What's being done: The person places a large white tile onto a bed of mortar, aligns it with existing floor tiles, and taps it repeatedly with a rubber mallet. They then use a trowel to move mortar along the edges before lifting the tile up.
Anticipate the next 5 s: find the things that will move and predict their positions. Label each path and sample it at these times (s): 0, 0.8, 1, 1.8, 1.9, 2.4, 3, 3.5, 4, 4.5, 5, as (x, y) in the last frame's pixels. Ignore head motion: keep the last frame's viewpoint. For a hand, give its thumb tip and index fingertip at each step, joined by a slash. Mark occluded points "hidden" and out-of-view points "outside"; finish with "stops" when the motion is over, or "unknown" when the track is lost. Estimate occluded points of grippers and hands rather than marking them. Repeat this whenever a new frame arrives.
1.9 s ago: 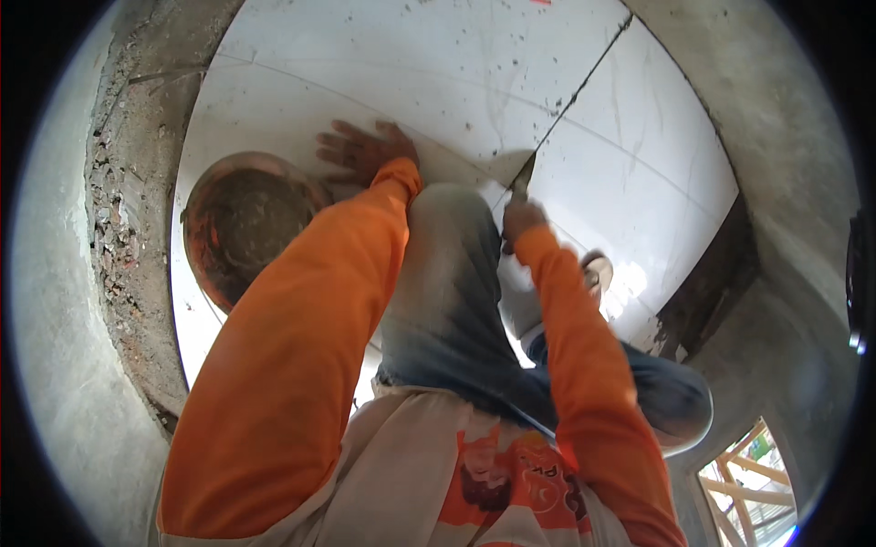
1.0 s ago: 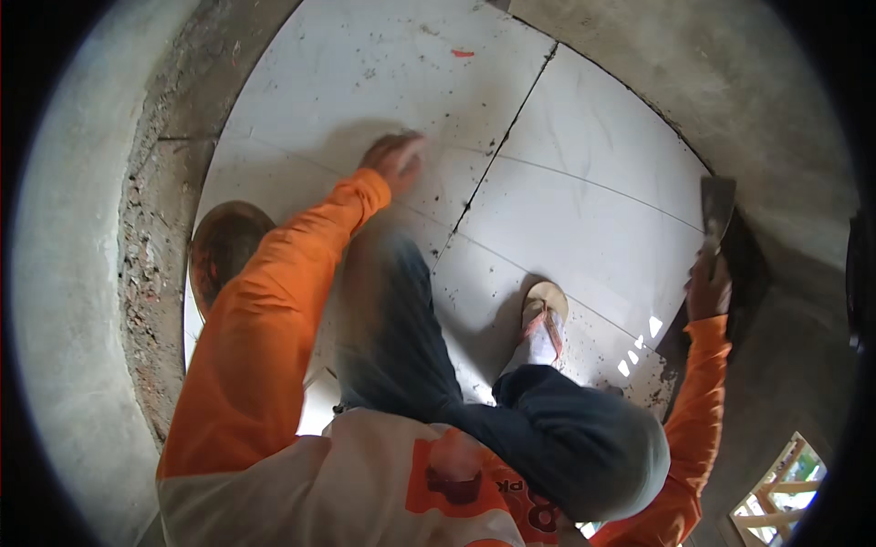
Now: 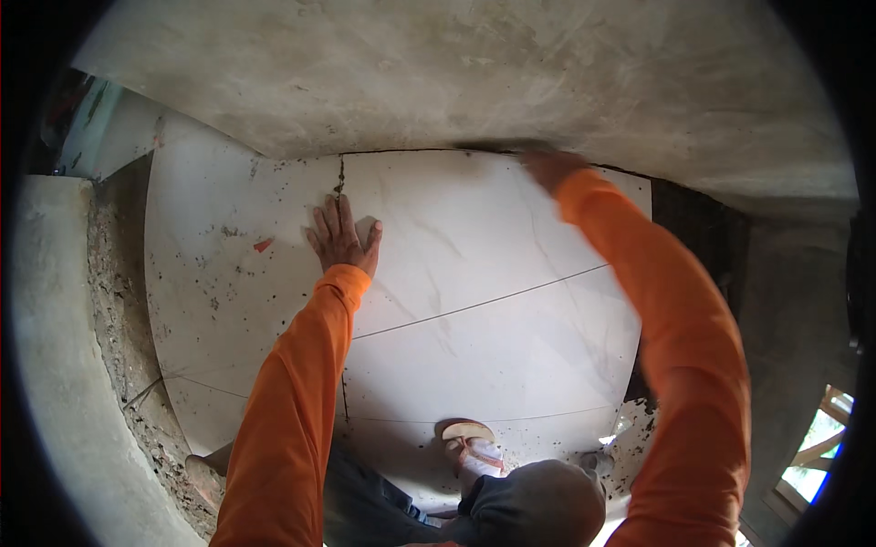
metal trowel with wooden handle: (504, 148) (709, 232) (736, 250) (687, 349) (707, 342) (684, 350) stops
rubber mallet with wooden handle: (597, 465) (597, 465) (597, 465) (597, 465) (597, 465) (597, 465) (597, 465) (593, 454) (516, 257) (536, 315) (560, 317)
left hand: (375, 229)/(339, 203) (363, 227)/(337, 199) (365, 223)/(343, 192) (627, 283)/(635, 256) (551, 246)/(553, 216) (327, 269)/(300, 242) (302, 268)/(291, 244) (339, 443)/(316, 414) (409, 254)/(383, 216) (425, 219)/(398, 181) (438, 218)/(408, 180)
right hand: (520, 141)/(512, 127) (644, 200)/(641, 181) (716, 256)/(718, 237) (683, 354)/(682, 357) (695, 355)/(700, 360) (510, 189)/(515, 161) (625, 450)/(649, 448) (561, 476)/(562, 480) (517, 312)/(514, 321) (519, 361)/(524, 377) (533, 356)/(542, 374)

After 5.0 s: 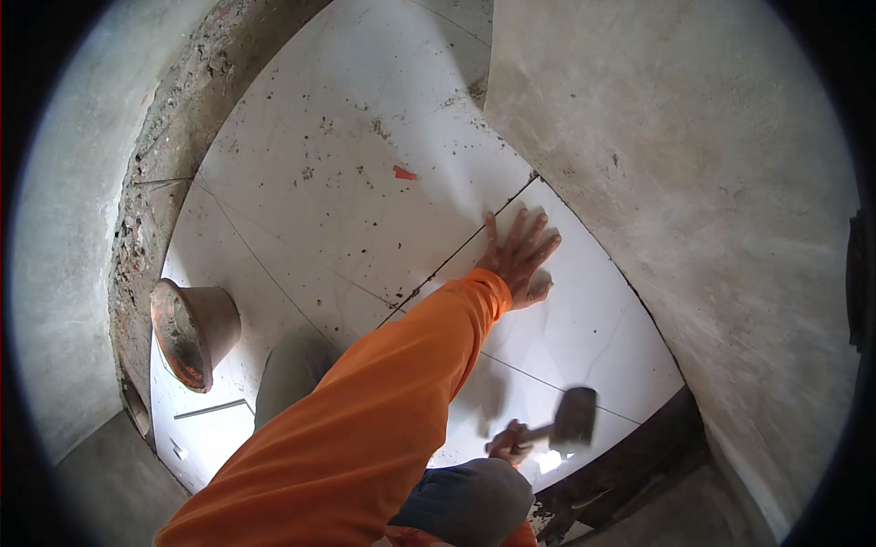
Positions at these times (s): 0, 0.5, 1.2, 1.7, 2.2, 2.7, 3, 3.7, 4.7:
rubber mallet with wooden handle: (558, 425) (548, 382) (550, 383) (578, 430) (555, 434) (532, 377) (555, 393) (568, 402) (581, 417)
left hand: (549, 288)/(556, 240) (545, 265)/(543, 218) (541, 221)/(548, 199) (545, 288)/(547, 241) (545, 288)/(548, 245) (547, 283)/(549, 242) (547, 283)/(551, 242) (543, 289)/(550, 245) (542, 256)/(540, 207)
right hand: (509, 423)/(503, 439) (502, 421)/(500, 432) (508, 407)/(500, 428) (526, 423)/(515, 440) (515, 421)/(513, 435) (512, 423)/(513, 434) (520, 423)/(522, 436) (527, 421)/(528, 431) (529, 423)/(530, 439)

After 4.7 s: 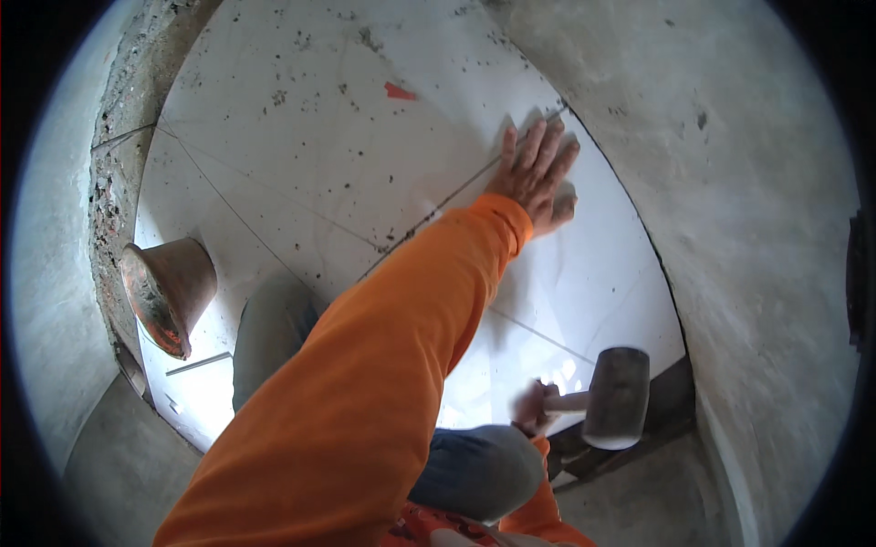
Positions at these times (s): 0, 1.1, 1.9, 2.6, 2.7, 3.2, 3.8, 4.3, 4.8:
rubber mallet with wooden handle: (597, 399) (569, 403) (583, 358) (597, 346) (640, 378) (638, 374) (609, 386) (626, 370) (635, 387)
left hand: (569, 203)/(573, 146) (551, 247)/(569, 210) (557, 242)/(581, 202) (562, 244)/(575, 200) (568, 246)/(579, 199) (563, 240)/(573, 196) (559, 244)/(576, 196) (554, 237)/(573, 196) (556, 256)/(575, 212)
right hand: (532, 383)/(532, 399) (519, 385)/(520, 396) (535, 390)/(534, 402) (561, 374)/(560, 391) (579, 381)/(577, 398) (569, 382)/(570, 398) (544, 387)/(546, 396) (547, 372)/(548, 385) (559, 375)/(562, 389)

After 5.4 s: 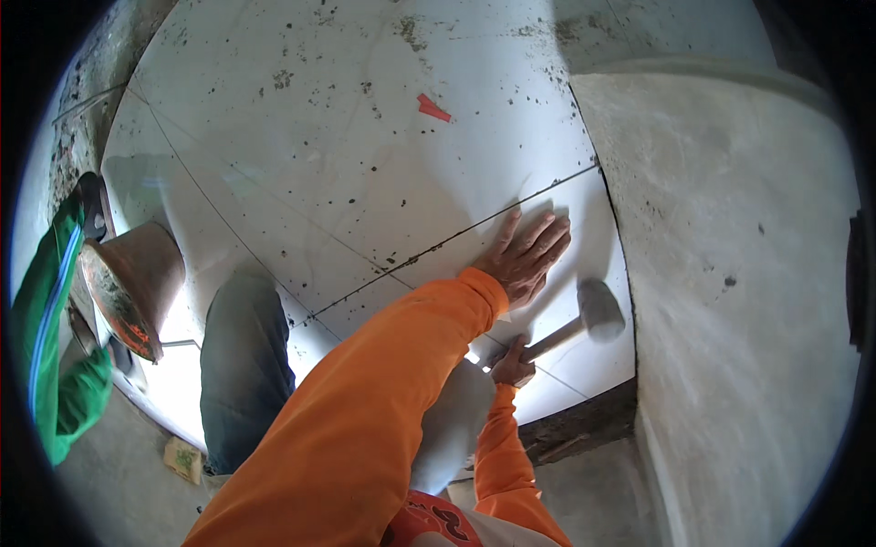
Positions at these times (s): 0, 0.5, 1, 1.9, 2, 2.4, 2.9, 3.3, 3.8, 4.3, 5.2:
rubber mallet with wooden handle: (580, 323) (586, 306) (587, 302) (519, 368) (513, 361) (503, 364) (505, 453) (458, 439) (477, 463) (486, 480) (454, 395)
left hand: (544, 272)/(566, 238) (575, 217)/(599, 175) (330, 293)/(364, 253) (367, 343)/(380, 317) (362, 333)/(373, 304) (348, 329)/(357, 299) (258, 385)/(258, 357) (359, 319)/(332, 281) (419, 418)/(434, 391) (437, 450)/(453, 444) (538, 300)/(571, 272)
right hand: (519, 334)/(506, 348) (524, 324)/(509, 334) (527, 325)/(517, 328) (458, 383)/(448, 381) (451, 384)/(444, 383) (443, 390)/(443, 387) (445, 453)/(439, 442) (403, 436)/(397, 432) (432, 460)/(423, 452) (441, 476)/(438, 468) (430, 414)/(425, 414)

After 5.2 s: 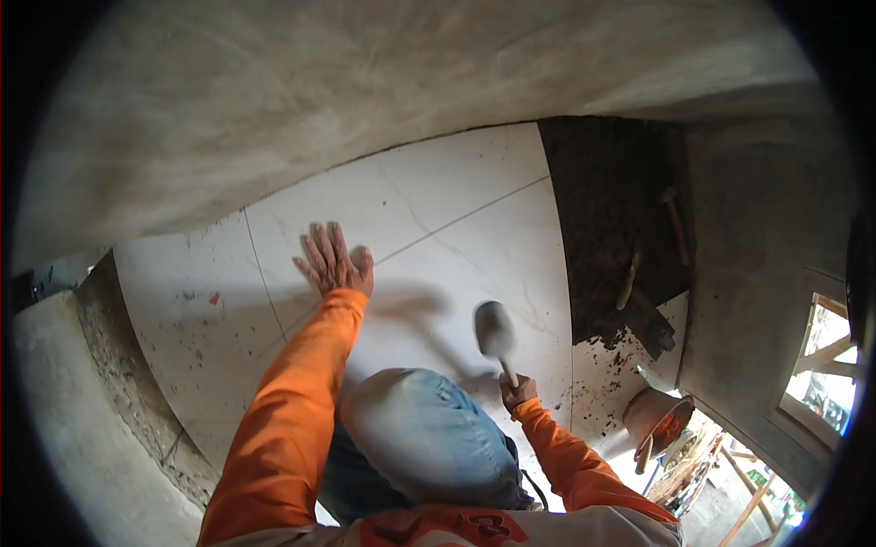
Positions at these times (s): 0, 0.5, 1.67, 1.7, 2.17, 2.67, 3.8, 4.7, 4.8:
rubber mallet with wooden handle: (500, 345) (490, 312) (460, 257) (458, 255) (464, 245) (448, 258) (490, 245) (444, 247) (442, 252)
left hand: (364, 249)/(333, 222) (356, 257)/(325, 230) (330, 234)/(278, 211) (323, 238)/(274, 217) (309, 267)/(273, 257) (295, 243)/(267, 246) (307, 237)/(281, 231) (301, 231)/(277, 224) (306, 237)/(282, 230)
right hand: (501, 378)/(505, 383) (500, 354)/(506, 363) (479, 305)/(490, 314) (477, 307)/(492, 314) (494, 282)/(510, 287) (466, 273)/(465, 262) (516, 256)/(519, 249) (473, 262)/(468, 253) (437, 270)/(422, 263)

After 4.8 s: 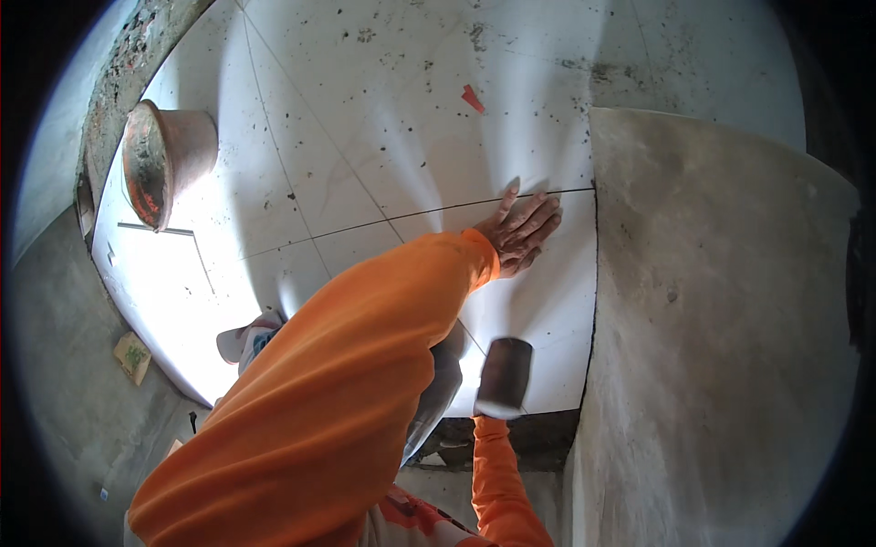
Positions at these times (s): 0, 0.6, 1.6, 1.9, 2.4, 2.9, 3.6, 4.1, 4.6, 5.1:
rubber mallet with wooden handle: (502, 382) (496, 363) (497, 380) (504, 310) (499, 357) (487, 367) (475, 352) (472, 372) (473, 389) (470, 357)
left hand: (538, 245)/(553, 213) (539, 251)/(556, 217) (537, 256)/(556, 220) (495, 279)/(518, 254) (504, 275)/(531, 254) (502, 272)/(526, 252) (535, 246)/(557, 213) stops
right hand: (487, 371)/(494, 357) (479, 396)/(480, 399) (479, 400)/(479, 408) (485, 354)/(484, 367) (483, 372)/(485, 374) (467, 377)/(471, 367) (466, 366)/(468, 357) (462, 371)/(469, 364) (455, 364)/(459, 358) (457, 364)/(462, 367)

